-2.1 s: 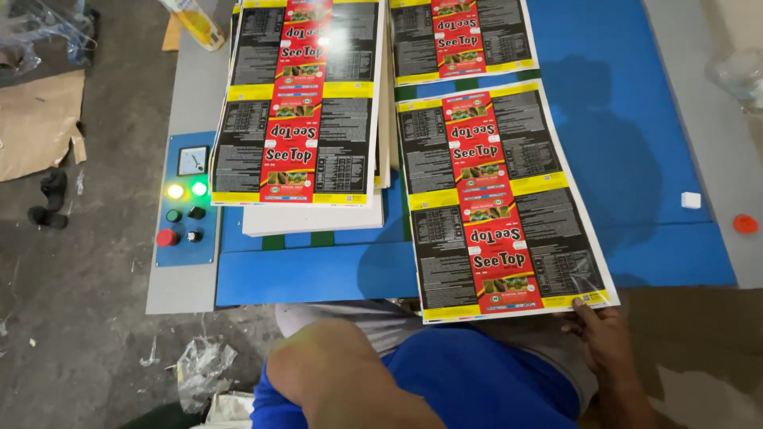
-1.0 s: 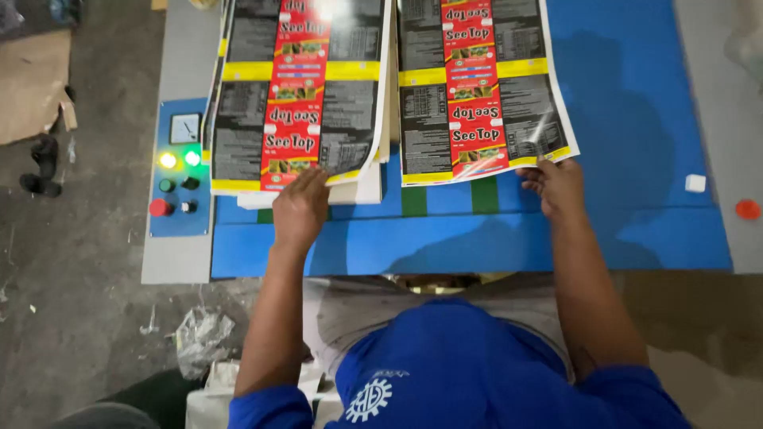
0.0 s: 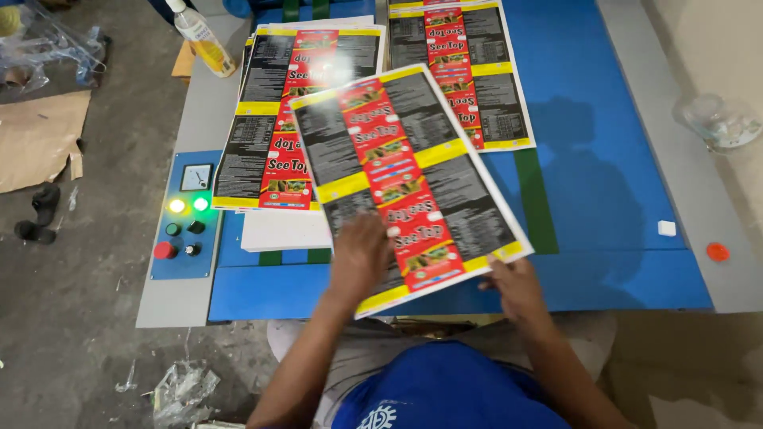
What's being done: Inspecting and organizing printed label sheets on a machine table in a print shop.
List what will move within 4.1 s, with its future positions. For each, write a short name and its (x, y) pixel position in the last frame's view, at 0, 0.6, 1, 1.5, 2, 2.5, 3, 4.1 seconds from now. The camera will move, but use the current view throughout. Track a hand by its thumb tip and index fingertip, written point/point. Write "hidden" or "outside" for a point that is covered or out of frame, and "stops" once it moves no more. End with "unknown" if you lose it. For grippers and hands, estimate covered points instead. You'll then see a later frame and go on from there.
printed See Top label sheet: (393, 173) (479, 216) (475, 206) (475, 179) (476, 125) (455, 81) (455, 81) hidden
printed See Top label sheet: (292, 108) (306, 116) (312, 123) (330, 131) (335, 127) (357, 149) (412, 174) (476, 182)
printed See Top label sheet: hidden hidden hidden hidden hidden (281, 109) (281, 109) (316, 158)
left hand: (392, 248)/(383, 226) (326, 222)/(322, 212) (325, 220)/(323, 217) (332, 228)/(329, 222) (334, 231)/(333, 225) (406, 258)/(405, 249) (360, 226)/(353, 208) (344, 225)/(342, 206)
right hand: (488, 262)/(484, 256) (563, 316)/(563, 309) (550, 309)/(548, 304) (538, 273)/(534, 272) (531, 202)/(527, 201) (446, 263)/(441, 250) (510, 268)/(510, 261) (550, 265)/(550, 260)

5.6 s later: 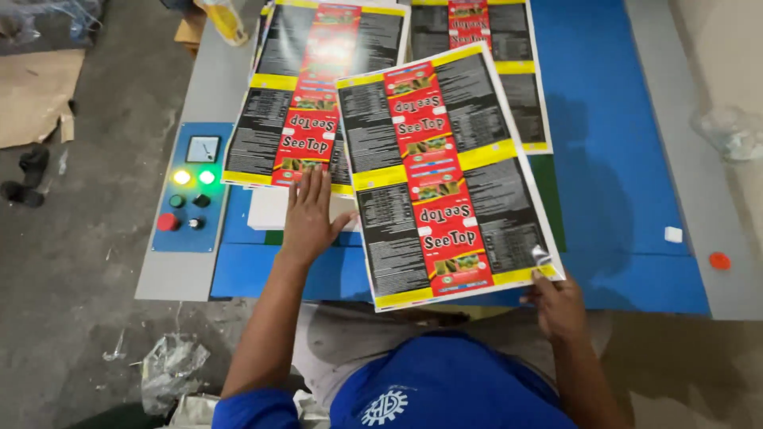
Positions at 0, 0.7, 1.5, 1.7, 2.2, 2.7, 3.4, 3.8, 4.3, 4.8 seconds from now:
printed See Top label sheet: (432, 167) (493, 200) (495, 141) (465, 106) (465, 106) (465, 106) (465, 106) (465, 106) hidden hidden
printed See Top label sheet: (317, 86) (331, 91) (352, 118) (354, 134) (416, 167) (470, 189) (487, 209) (486, 178) (484, 148) (474, 97)
printed See Top label sheet: hidden hidden hidden (277, 72) (277, 72) (277, 72) (321, 111) (366, 102) (364, 106) (364, 127)
left hand: (348, 208)/(328, 176) (336, 181)/(335, 178) (341, 211)/(341, 203) (393, 247)/(398, 233) outside (370, 123)/(361, 111) (335, 197)/(337, 184) (347, 207)/(348, 190) (346, 210)/(347, 191) (387, 241)/(389, 221)
right hand: (532, 271)/(530, 264) (568, 319)/(567, 311) (565, 243)/(569, 235) (511, 253)/(516, 232) (510, 264)/(508, 266) (556, 304)/(556, 293) (568, 312)/(571, 307) (547, 284)/(544, 280) (539, 236)/(538, 235) (496, 253)/(496, 236)

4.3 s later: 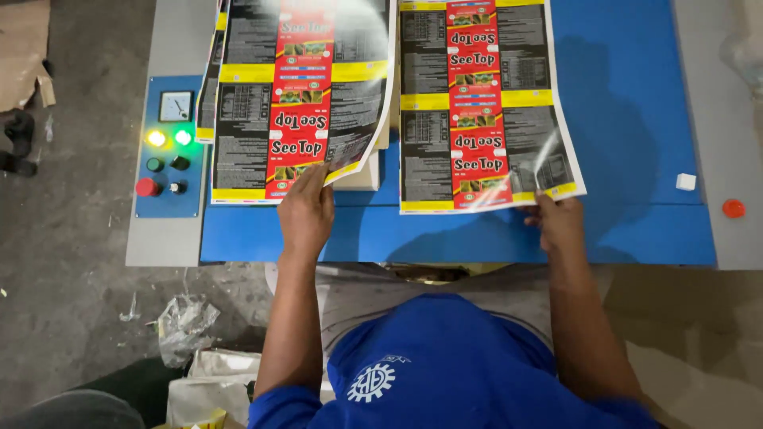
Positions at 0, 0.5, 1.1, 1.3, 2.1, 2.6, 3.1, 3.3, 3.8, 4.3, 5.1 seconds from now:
printed See Top label sheet: (475, 100) (458, 42) (458, 42) (458, 42) (458, 42) hidden hidden hidden hidden hidden hidden
printed See Top label sheet: (303, 73) (294, 103) (395, 156) (445, 172) (493, 175) (486, 151) (478, 64) (474, 38) outside stops
printed See Top label sheet: hidden (295, 37) (295, 37) (295, 37) (295, 37) (295, 37) (295, 37) (298, 45) (284, 39) (405, 106) (470, 78)
small black and silver control knob: (178, 187) (178, 187) (178, 187) (173, 195) (169, 202) (175, 205) stops
left hand: (326, 184)/(325, 164) (373, 214)/(373, 192) (216, 204)/(207, 208) (182, 199)/(158, 206) (180, 194)/(164, 202) (268, 183)/(249, 176) (339, 167)/(329, 139) (332, 167)/(328, 147) (326, 143)/(321, 130) (381, 185)/(377, 167) (327, 165)/(324, 151)
right hand: (538, 192)/(536, 190) (491, 215)/(491, 196) (529, 248)/(528, 249) (567, 276)/(569, 263) (601, 289)/(598, 283) (577, 254)/(574, 248) (554, 140)/(548, 141) (551, 135)/(550, 132) (442, 194)/(435, 178) (500, 209)/(499, 201) (533, 167)/(529, 162)

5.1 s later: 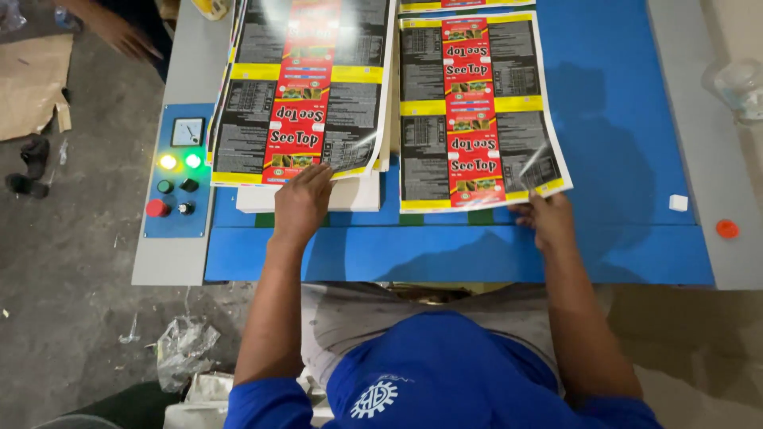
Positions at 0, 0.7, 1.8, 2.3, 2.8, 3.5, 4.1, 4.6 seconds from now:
printed See Top label sheet: (470, 106) (469, 40) (469, 40) hidden hidden hidden hidden hidden
printed See Top label sheet: (306, 73) (352, 108) (478, 156) (464, 84) (469, 52) (469, 52) hidden hidden
printed See Top label sheet: hidden (254, 58) (308, 76) (299, 82) (372, 140) (484, 181) (479, 134) (473, 75)
printed See Top label sheet: hidden hidden hidden hidden (299, 90) (299, 90) (329, 92) (329, 109)
left hand: (331, 182)/(329, 169) (415, 213)/(409, 206) (324, 182)/(321, 170) (314, 185)/(316, 172) (437, 250)/(433, 228) (343, 195)/(327, 165) (344, 180)/(340, 164) (374, 212)/(372, 195)
right hand: (531, 191)/(527, 187) (452, 214)/(445, 201) (555, 255)/(550, 249) (537, 179)/(535, 174) (464, 240)/(455, 227) (574, 286)/(570, 279) (549, 224)/(545, 218) (517, 211)/(517, 199)

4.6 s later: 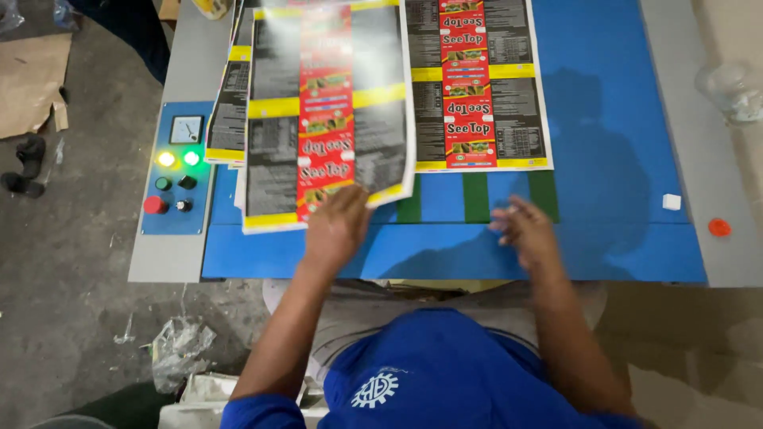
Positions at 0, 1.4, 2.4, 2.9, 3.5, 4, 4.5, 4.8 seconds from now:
printed See Top label sheet: (325, 102) (473, 147) (459, 51) (459, 51) hidden hidden hidden hidden
printed See Top label sheet: (237, 57) (313, 67) (368, 141) (477, 165) (479, 160) (468, 90) stops
printed See Top label sheet: hidden hidden (285, 74) (285, 74) (333, 82) (336, 104) (389, 147) (443, 151)
left hand: (368, 207)/(366, 190) (326, 170)/(324, 155) (421, 232)/(414, 207) (341, 184)/(308, 148) (332, 173)/(332, 157) (355, 204)/(355, 187) (438, 250)/(432, 224) (357, 184)/(346, 163)
right hand: (508, 207)/(508, 196) (543, 242)/(542, 234) (474, 233)/(466, 226) (564, 272)/(564, 262) (543, 261)/(542, 253) (526, 213)/(525, 205) (475, 243)/(466, 236) (531, 260)/(527, 251)

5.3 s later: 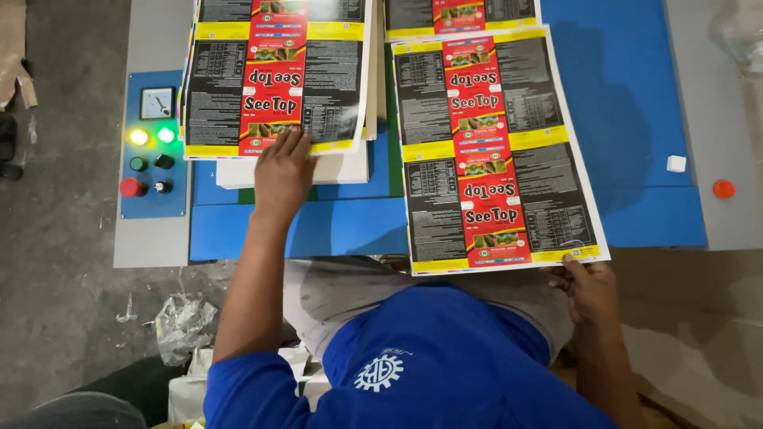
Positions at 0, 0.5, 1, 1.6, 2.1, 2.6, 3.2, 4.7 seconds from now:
printed See Top label sheet: (482, 144) (460, 92) (468, 13) (468, 13) (468, 13) hidden hidden hidden
printed See Top label sheet: (278, 31) (284, 45) (302, 80) (423, 114) (483, 141) (463, 92) (448, 25) hidden
printed See Top label sheet: hidden hidden (209, 23) (209, 23) (277, 26) (288, 39) (323, 78) (465, 96)
printed See Top label sheet: hidden hidden hidden hidden hidden hidden (211, 11) (295, 33)
left hand: (314, 157)/(306, 133) (328, 154)/(325, 140) (387, 198)/(384, 179) (346, 159)/(329, 133) (315, 152)/(306, 129) (329, 148)/(326, 135) (404, 204)/(398, 184) (336, 142)/(332, 128)
right hand: (568, 256)/(565, 247) (535, 193)/(531, 187) (488, 205)/(489, 190) (530, 223)/(528, 214) (565, 253)/(563, 245) (533, 196)/(529, 191) (466, 211)/(462, 195) (532, 206)/(529, 200)

